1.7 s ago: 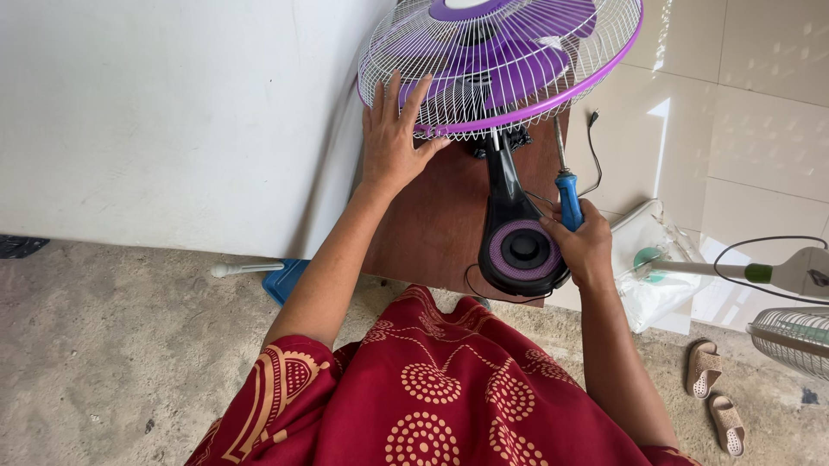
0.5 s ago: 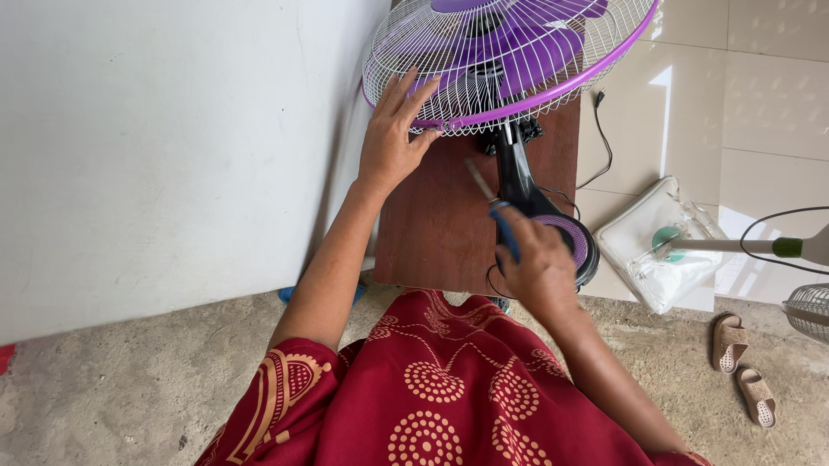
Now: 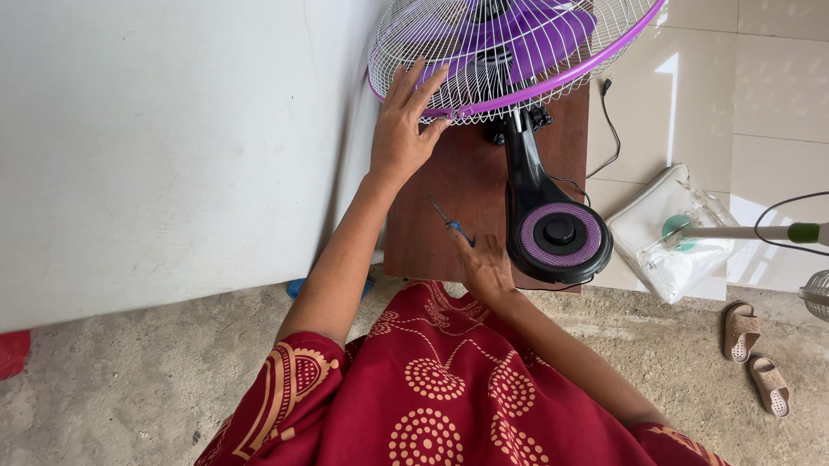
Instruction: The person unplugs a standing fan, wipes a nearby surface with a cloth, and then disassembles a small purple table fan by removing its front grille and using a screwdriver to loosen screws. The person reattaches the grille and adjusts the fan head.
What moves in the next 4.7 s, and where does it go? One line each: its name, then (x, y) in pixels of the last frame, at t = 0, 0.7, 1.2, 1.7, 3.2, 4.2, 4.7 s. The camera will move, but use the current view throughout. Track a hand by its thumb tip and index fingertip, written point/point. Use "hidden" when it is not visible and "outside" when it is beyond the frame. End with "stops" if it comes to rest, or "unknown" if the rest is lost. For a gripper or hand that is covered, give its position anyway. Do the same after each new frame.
purple and black fan with white wire grille: (512, 67) (511, 47) (494, 41) (475, 38) (478, 55) (481, 64) (492, 52)
left hand: (452, 121)/(445, 68) (443, 105)/(437, 83) (430, 90)/(433, 73) (424, 92)/(428, 75) (457, 120)/(442, 55) (443, 139)/(435, 81) (423, 153)/(401, 112)
right hand: (466, 255)/(451, 224) (461, 223)/(455, 193) (512, 67)/(508, 25) (511, 66)/(534, 26) (495, 162)/(497, 135) (493, 179)/(510, 134) (509, 164)/(531, 120)

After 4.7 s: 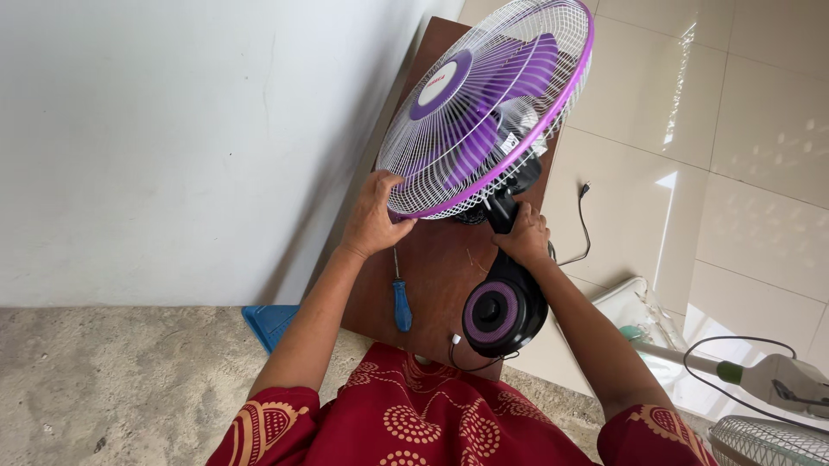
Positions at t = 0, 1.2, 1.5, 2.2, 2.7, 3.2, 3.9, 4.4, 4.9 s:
left hand: (413, 217)/(400, 178) (469, 221)/(467, 197) (469, 214)/(465, 202) (473, 209)/(458, 203) (470, 208)/(451, 205) (472, 227)/(465, 186) (451, 225)/(466, 177) (403, 202)/(398, 189) (425, 216)/(408, 197)
right hand: (494, 240)/(520, 205) (517, 211)/(530, 198) (514, 194)/(533, 184) (504, 190)/(526, 185) (502, 195)/(523, 182) (499, 202)/(500, 183) (499, 201)/(510, 179) (491, 204)/(496, 184) (492, 205)/(511, 192)

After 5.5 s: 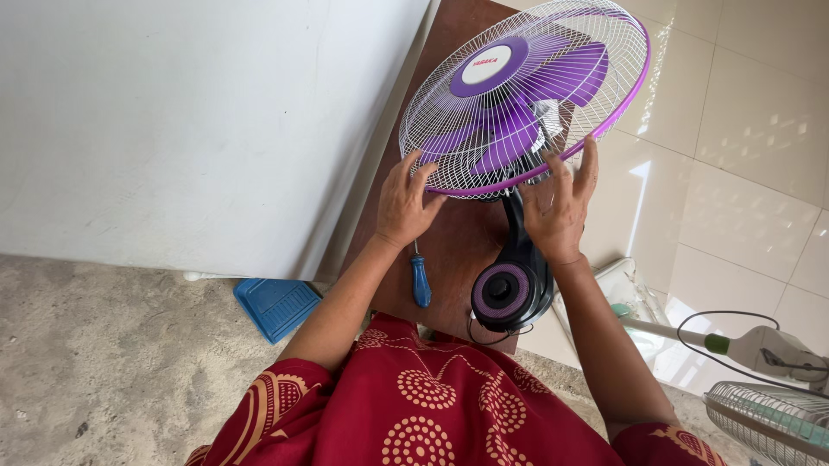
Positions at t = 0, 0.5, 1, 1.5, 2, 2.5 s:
left hand: (448, 194)/(435, 160) (497, 162)/(489, 133) (515, 152)/(545, 143) (572, 146)/(574, 125) (562, 151)/(581, 105) (552, 147)/(571, 105)
right hand: (524, 183)/(547, 152) (564, 160)/(587, 145) (562, 161)/(577, 145) (557, 162)/(569, 146) (552, 163)/(564, 151) (549, 159)/(561, 151)

